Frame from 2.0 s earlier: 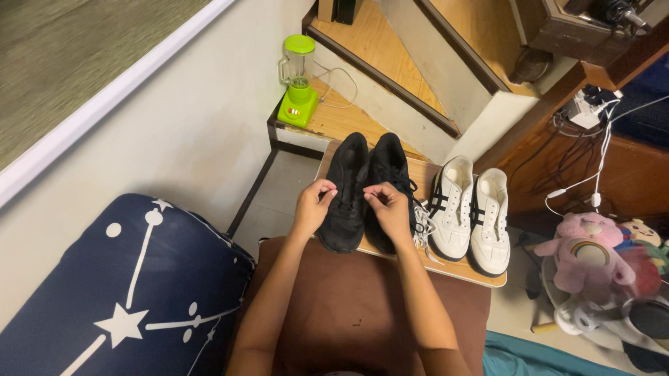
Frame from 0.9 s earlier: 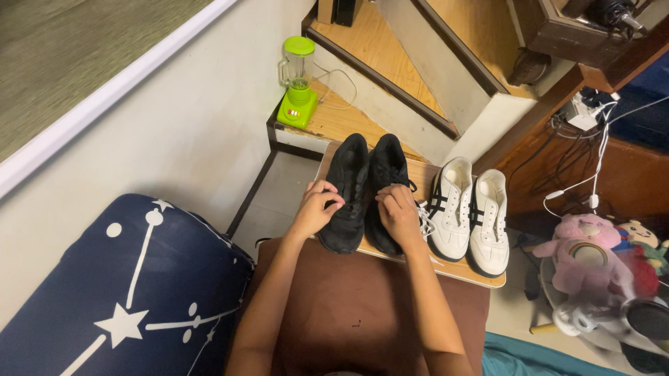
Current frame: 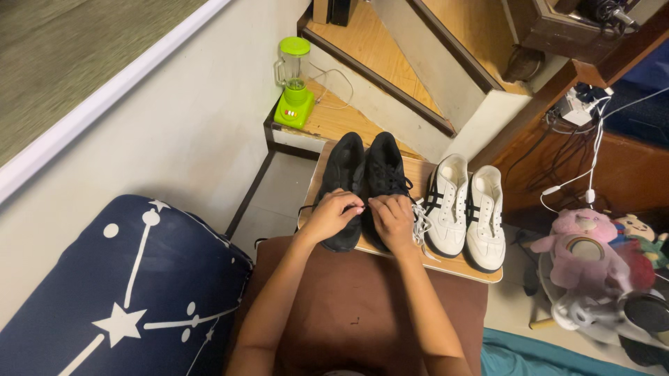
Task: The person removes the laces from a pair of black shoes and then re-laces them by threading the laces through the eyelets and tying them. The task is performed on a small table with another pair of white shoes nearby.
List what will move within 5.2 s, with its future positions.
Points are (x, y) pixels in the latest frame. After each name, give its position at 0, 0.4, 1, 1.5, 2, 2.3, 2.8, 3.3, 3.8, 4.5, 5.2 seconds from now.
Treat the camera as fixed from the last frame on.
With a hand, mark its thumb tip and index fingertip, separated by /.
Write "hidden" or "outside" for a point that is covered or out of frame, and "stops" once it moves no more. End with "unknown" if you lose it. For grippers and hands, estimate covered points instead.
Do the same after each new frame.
black shoelace: (365, 206) (372, 211) (389, 230) (383, 248) (389, 233) (379, 227) (355, 263) (356, 233) (358, 231) (361, 227) (362, 226)
left hand: (362, 210)/(360, 206) (358, 216)/(357, 213) (370, 237)/(369, 234) (361, 262)/(360, 259) (314, 246)/(313, 248) (281, 235)/(286, 238) (338, 221)/(340, 222) (346, 202)/(350, 197) (348, 204)/(351, 196) (355, 205)/(350, 201) (356, 209)/(345, 198)
right hand: (372, 204)/(371, 198) (392, 210)/(388, 204) (412, 224)/(412, 219) (417, 232)/(411, 223) (479, 224)/(477, 215) (490, 227)/(491, 220) (404, 213)/(398, 205) (365, 207)/(362, 202) (368, 209)/(357, 200) (356, 199)/(358, 198) (346, 203)/(349, 198)

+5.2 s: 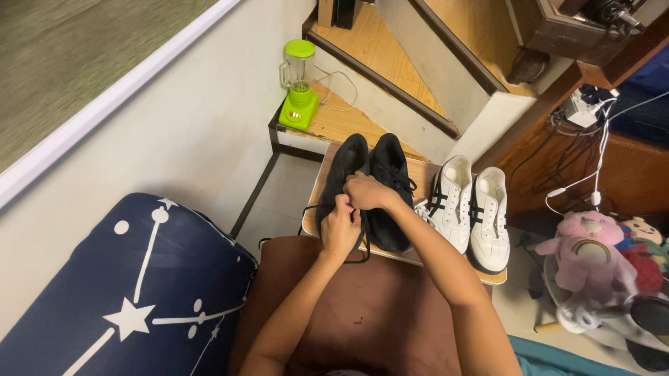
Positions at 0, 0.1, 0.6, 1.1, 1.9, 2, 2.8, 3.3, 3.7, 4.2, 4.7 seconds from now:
black shoelace: (365, 228) (364, 228) (357, 196) (359, 182) (362, 213) (360, 213) (359, 219) (358, 216) (360, 216) (361, 216) (357, 204)
left hand: (358, 211)/(348, 199) (357, 211)/(347, 200) (356, 212)/(346, 203) (345, 209)/(340, 202) (370, 263)/(373, 245) (382, 256)/(384, 232) (325, 212)/(325, 201) (333, 209)/(336, 205) (350, 206)/(349, 202) (355, 207)/(352, 203) (356, 211)/(352, 208)
right hand: (348, 204)/(351, 199) (349, 201)/(351, 197) (369, 140)/(365, 142) (378, 119)/(375, 125) (347, 164)/(353, 166) (343, 181)/(353, 186) (357, 199)/(362, 198) (360, 200)/(359, 196) (365, 205)/(363, 200) (357, 195)/(353, 188) (359, 167)/(356, 165)

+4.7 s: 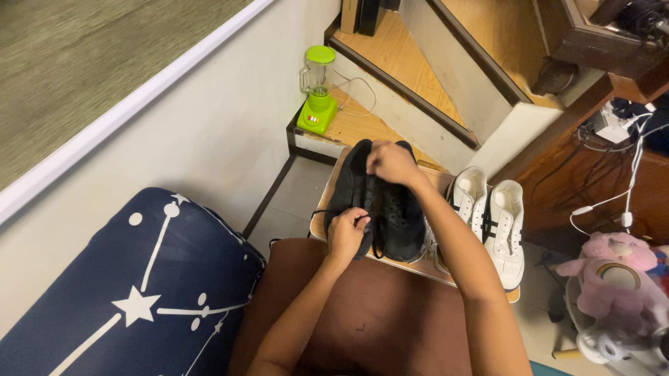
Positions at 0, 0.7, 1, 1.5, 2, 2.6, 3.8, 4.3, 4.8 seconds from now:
black shoelace: (370, 209) (374, 184) (365, 209) (365, 207) (364, 204) (371, 194) (360, 200) (361, 196) (364, 195)
left hand: (368, 217)/(364, 213) (366, 218)/(366, 214) (365, 218)/(365, 214) (364, 218)/(364, 214) (365, 218)/(364, 214) (366, 218)/(365, 214) (354, 216)/(350, 218) (357, 202)/(354, 204) (357, 204)/(355, 207)
right hand: (373, 172)/(371, 170) (417, 129)/(415, 128) (378, 181)/(365, 165) (370, 188)/(370, 187) (375, 181)/(372, 179) (398, 149)/(397, 145) (370, 187)/(361, 181) (370, 175)/(368, 175) (374, 160)/(376, 163)

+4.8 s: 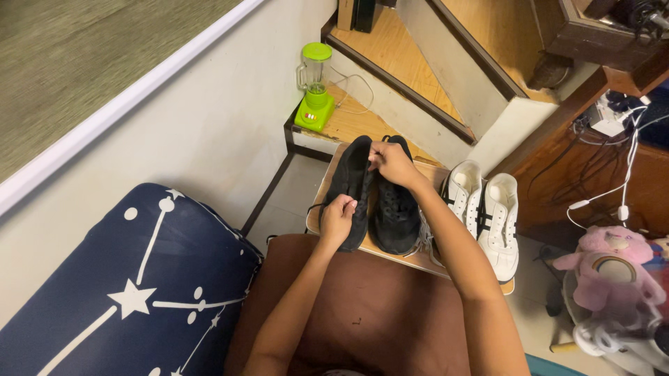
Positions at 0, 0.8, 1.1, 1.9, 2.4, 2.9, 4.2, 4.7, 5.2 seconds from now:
black shoelace: (361, 191) (362, 194) (361, 191) (366, 190) (350, 204) (340, 208) (333, 227) (341, 239) (350, 265)
left hand: (354, 201)/(352, 203) (356, 209)/(357, 197) (357, 214)/(353, 190) (332, 204)/(331, 200) (328, 198)/(333, 196) (335, 214)/(335, 201) (300, 200)/(303, 193) (320, 215)/(322, 208) (304, 207)/(305, 199)
right hand: (370, 157)/(373, 159) (372, 151)/(375, 155) (375, 148)/(377, 152) (406, 169)/(409, 168) (369, 206)/(367, 199) (339, 207)/(340, 198) (365, 221)/(363, 216) (350, 246)/(358, 241) (368, 292)/(368, 283)

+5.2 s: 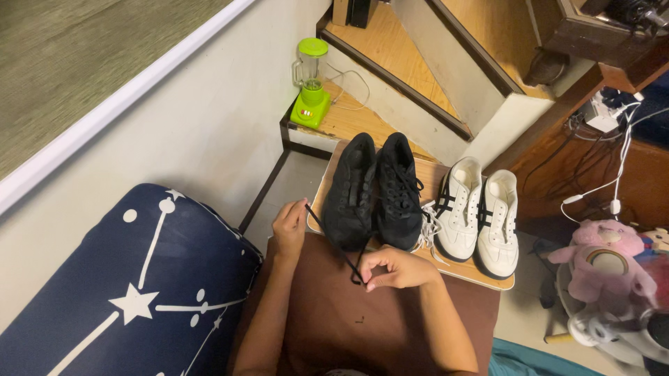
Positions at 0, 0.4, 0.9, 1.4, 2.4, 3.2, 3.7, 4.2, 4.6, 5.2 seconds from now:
black shoelace: (349, 264) (333, 286) (333, 281) (332, 282) (332, 276) (359, 193) (378, 176) (353, 196) (353, 195) (371, 176)
left hand: (303, 206)/(303, 199) (315, 199)/(314, 198) (335, 197)/(332, 196) (336, 197)/(332, 197) (348, 213)/(336, 194) (348, 211)/(340, 192) (348, 211)/(349, 200) (327, 189)/(332, 188) (319, 192)/(325, 189) (332, 199)/(329, 191)
right hand: (368, 291)/(368, 282) (362, 220)/(360, 217) (351, 208)/(347, 202) (347, 204)/(347, 198) (353, 202)/(352, 200) (394, 162)/(393, 160) (454, 135)/(453, 134) (361, 195)/(361, 187) (368, 179)/(366, 177) (426, 135)/(426, 134)

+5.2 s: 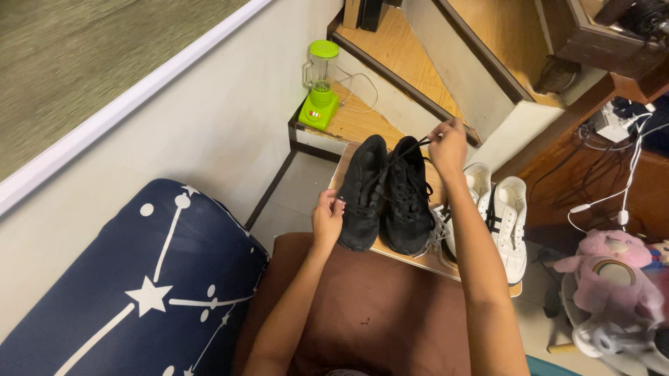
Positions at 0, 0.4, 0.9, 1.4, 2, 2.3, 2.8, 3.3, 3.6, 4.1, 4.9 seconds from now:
black shoelace: (378, 178) (392, 171) (388, 166) (422, 168) (428, 189) (403, 192) (386, 195) (413, 197) (414, 201) (416, 204) (409, 216)
left hand: (340, 199)/(336, 192) (340, 198)/(339, 193) (345, 204)/(351, 189) (361, 189)/(367, 181) (362, 182)/(361, 176) (312, 163)/(304, 155) (270, 170)/(251, 162) (350, 189)/(354, 185) (383, 198)/(389, 192) (362, 205)/(361, 205) (335, 200)/(334, 209)
right hand: (435, 138)/(434, 137) (474, 129)/(475, 130) (449, 133)/(453, 137) (487, 139)/(486, 142) (507, 175)/(508, 178) (512, 177)/(514, 178) (507, 187)/(512, 182) (519, 198)/(520, 196) (522, 198)/(526, 203) (524, 201)/(525, 202) (520, 199)/(521, 194)

